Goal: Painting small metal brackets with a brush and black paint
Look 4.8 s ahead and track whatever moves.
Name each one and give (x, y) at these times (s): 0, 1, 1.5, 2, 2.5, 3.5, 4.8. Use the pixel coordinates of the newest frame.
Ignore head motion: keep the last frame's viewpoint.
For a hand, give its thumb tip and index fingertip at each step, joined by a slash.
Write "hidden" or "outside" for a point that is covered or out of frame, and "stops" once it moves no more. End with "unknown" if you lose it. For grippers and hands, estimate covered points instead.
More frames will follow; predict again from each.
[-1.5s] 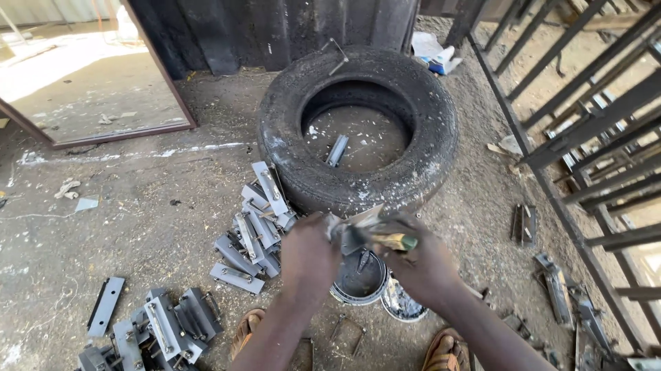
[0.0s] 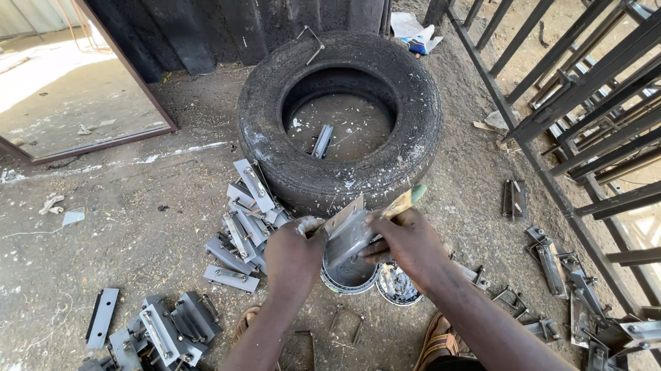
paintbrush with green-tipped wooden handle: (380, 218) (426, 185) (383, 217) (403, 203) (361, 227) (339, 243) (342, 321)
grey angle bracket with two holes: (344, 225) (358, 218) (347, 215) (354, 239) (345, 255) (307, 215) (275, 215)
flat metal clamp bar with two bolts: (347, 324) (347, 324) (347, 324) (347, 324) (347, 324) (347, 324) (337, 340)
left hand: (325, 237)/(323, 236) (319, 233)/(301, 210) (314, 232)/(316, 223) (315, 230)/(322, 223) (325, 240)/(325, 222) (301, 222)/(304, 218) (238, 199)/(254, 195)
right hand: (369, 219)/(368, 228) (425, 182)/(418, 190) (377, 226)/(369, 210) (399, 216)/(393, 203) (358, 234)/(356, 242) (336, 258)/(340, 256) (344, 332)/(349, 333)

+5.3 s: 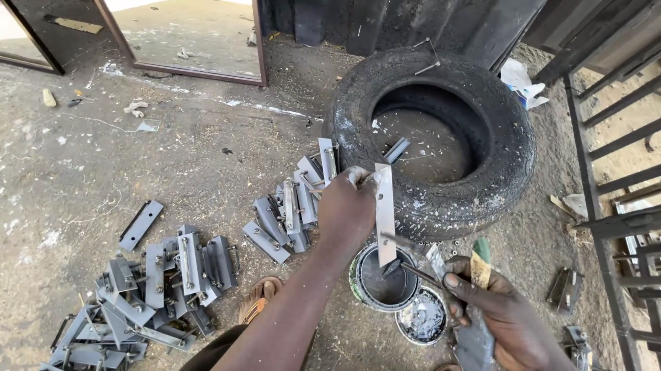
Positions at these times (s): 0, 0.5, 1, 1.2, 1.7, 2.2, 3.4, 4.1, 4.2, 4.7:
paintbrush with green-tipped wooden handle: (478, 299) (481, 298) (472, 290) (472, 290) (464, 291) (465, 290) (464, 296) stops
grey angle bracket with two holes: (384, 213) (404, 228) (401, 224) (400, 223) (399, 225) (398, 226) (396, 233) stops
flat metal clamp bar with two bolts: (434, 270) (447, 250) (440, 245) (439, 245) (433, 249) stops
left hand: (371, 180)/(376, 186) (390, 193)/(394, 200) (388, 189)/(393, 198) (385, 190)/(392, 195) (383, 192)/(392, 194) (381, 193)/(388, 191) (381, 201)/(380, 203) (379, 202)/(381, 212) (386, 202)/(383, 197) (381, 202)/(390, 204)
right hand: (447, 280)/(447, 271) (454, 271)/(451, 266) (448, 267)/(446, 258) (447, 268)/(448, 259) (439, 268)/(439, 266) (440, 273)/(439, 265) (440, 272)/(439, 270) (437, 275)/(437, 272) stops

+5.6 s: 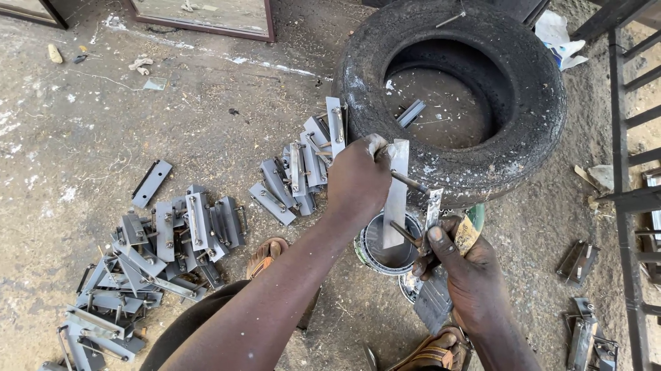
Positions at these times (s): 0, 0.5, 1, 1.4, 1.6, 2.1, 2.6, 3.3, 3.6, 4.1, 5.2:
paintbrush with green-tipped wooden handle: (455, 260) (456, 257) (460, 251) (478, 236) (468, 228) (477, 234) (477, 235) (466, 237) (484, 250) (495, 245) (504, 241)
grey angle bracket with two holes: (396, 194) (398, 194) (402, 188) (423, 199) (422, 205) (426, 215) (416, 212) (430, 220) (449, 215) (471, 204) (413, 184)
flat metal clamp bar with two bolts: (430, 214) (435, 215) (435, 213) (432, 210) (421, 212) (423, 219) (412, 216) (430, 220) (453, 215) (474, 210) (401, 179)
left hand: (381, 158)/(381, 167) (385, 159)/(383, 170) (390, 160)/(378, 141) (409, 173)/(411, 160) (414, 180)/(412, 164) (418, 174)/(421, 177) (410, 169)/(416, 173) (416, 173)/(419, 181) (423, 188)/(420, 171) (417, 179)/(424, 216) (417, 180)/(379, 154)
right hand: (432, 229)/(428, 242) (437, 226)/(433, 238) (438, 224)/(433, 243) (439, 216)/(468, 215) (422, 213)/(456, 205) (427, 220)/(443, 205) (432, 233)/(445, 209) (419, 237)/(443, 201) (449, 230)/(455, 202) (464, 230)/(466, 219) (480, 221)/(461, 222)

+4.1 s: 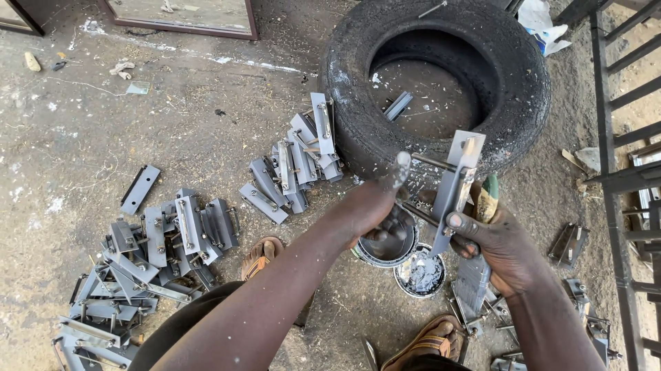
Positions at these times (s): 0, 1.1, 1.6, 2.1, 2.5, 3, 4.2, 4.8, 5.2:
paintbrush with green-tipped wooden handle: (480, 232) (489, 228) (440, 226) (452, 201) (476, 198) (465, 209) (480, 208) (386, 221) (387, 224)
grey angle bracket with two holes: (455, 193) (397, 175) (365, 141) (354, 97) (371, 109) (391, 164) (401, 178) (362, 150) (357, 156)
flat metal clamp bar with two bolts: (459, 198) (385, 171) (357, 143) (341, 100) (364, 116) (387, 160) (410, 176) (371, 146) (366, 152)
left hand: (400, 170)/(410, 207) (400, 172)/(362, 147) (378, 146)/(340, 129) (372, 132)/(313, 53) (388, 157)/(358, 77) (413, 181)/(373, 118) (375, 185)/(378, 176) (334, 160)/(340, 147) (329, 166)/(334, 152)
right hand: (450, 219)/(452, 208) (466, 209)/(447, 211) (435, 227)/(425, 221) (445, 201)/(437, 193) (467, 194)/(460, 202) (428, 209)/(429, 197) (474, 195)/(465, 201) (377, 228)/(380, 235) (384, 229)/(386, 229)

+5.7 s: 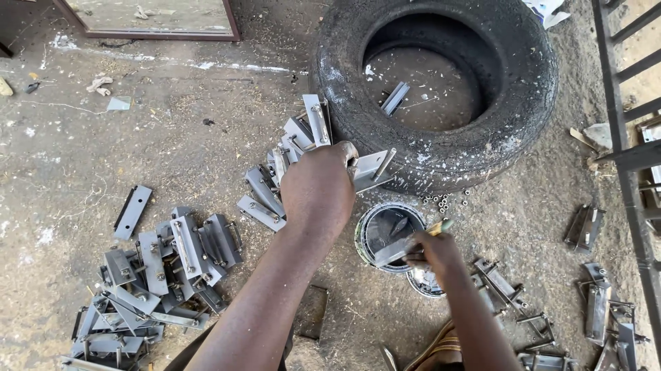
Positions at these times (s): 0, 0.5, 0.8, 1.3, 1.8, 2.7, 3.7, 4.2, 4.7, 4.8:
paintbrush with green-tipped wooden handle: (415, 241) (567, 180) (567, 173) (539, 177) (533, 174) (552, 186) (505, 192) (484, 208) (463, 205) (466, 201)
grey angle bracket with two holes: (369, 171) (410, 173) (434, 168) (440, 177) (437, 174) (426, 170) (376, 210) (399, 237) (407, 205) (406, 197)
flat metal clamp bar with two bolts: (378, 167) (424, 173) (449, 170) (453, 180) (453, 178) (440, 170) (392, 199) (410, 235) (422, 195) (423, 189)
left hand: (334, 177)/(348, 170) (375, 180)/(383, 167) (392, 188)/(396, 176) (404, 179)/(398, 170) (406, 180)/(391, 158) (389, 188)/(386, 178) (360, 206)/(358, 199) (389, 228)/(391, 217) (380, 213)/(388, 202) (382, 212)/(390, 203)
right hand: (414, 238)/(414, 245) (566, 175)/(566, 183) (565, 168)/(563, 171) (535, 183)/(531, 179) (529, 176)/(527, 167) (546, 186)/(544, 175) (501, 181)/(503, 197) (487, 201)/(486, 212) (462, 209)/(464, 210) (461, 204)/(464, 209)

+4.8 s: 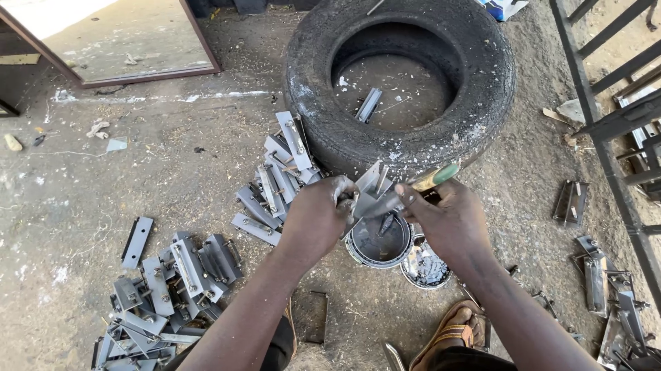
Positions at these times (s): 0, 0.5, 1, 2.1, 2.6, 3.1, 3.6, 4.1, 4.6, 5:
paintbrush with green-tipped wooden handle: (409, 190) (406, 192) (424, 188) (411, 198) (408, 199) (409, 199) (418, 190) (435, 177) (452, 176) (472, 153)
grey angle bracket with two holes: (365, 194) (369, 190) (356, 197) (340, 184) (337, 180) (340, 181) (342, 172) (354, 181) (363, 182) (375, 190)
flat metal clamp bar with two bolts: (378, 184) (384, 182) (364, 179) (344, 166) (334, 161) (332, 160) (339, 160) (355, 161) (371, 162) (384, 169)
left hand: (343, 211)/(352, 201) (350, 205)/(358, 194) (340, 207)/(342, 196) (339, 198)/(342, 192) (338, 195)/(341, 187) (342, 196)/(343, 188) (340, 196)/(344, 185) (346, 194)/(351, 185) (350, 198)/(355, 185) (364, 207)/(372, 200)
right hand: (401, 193)/(412, 197) (399, 196)/(408, 199) (418, 192)/(419, 190) (399, 203)/(397, 195) (412, 213)/(416, 206) (413, 207)/(409, 190) (423, 199)/(420, 184) (423, 180)/(424, 171) (450, 178)/(447, 172) (465, 156)/(466, 151)

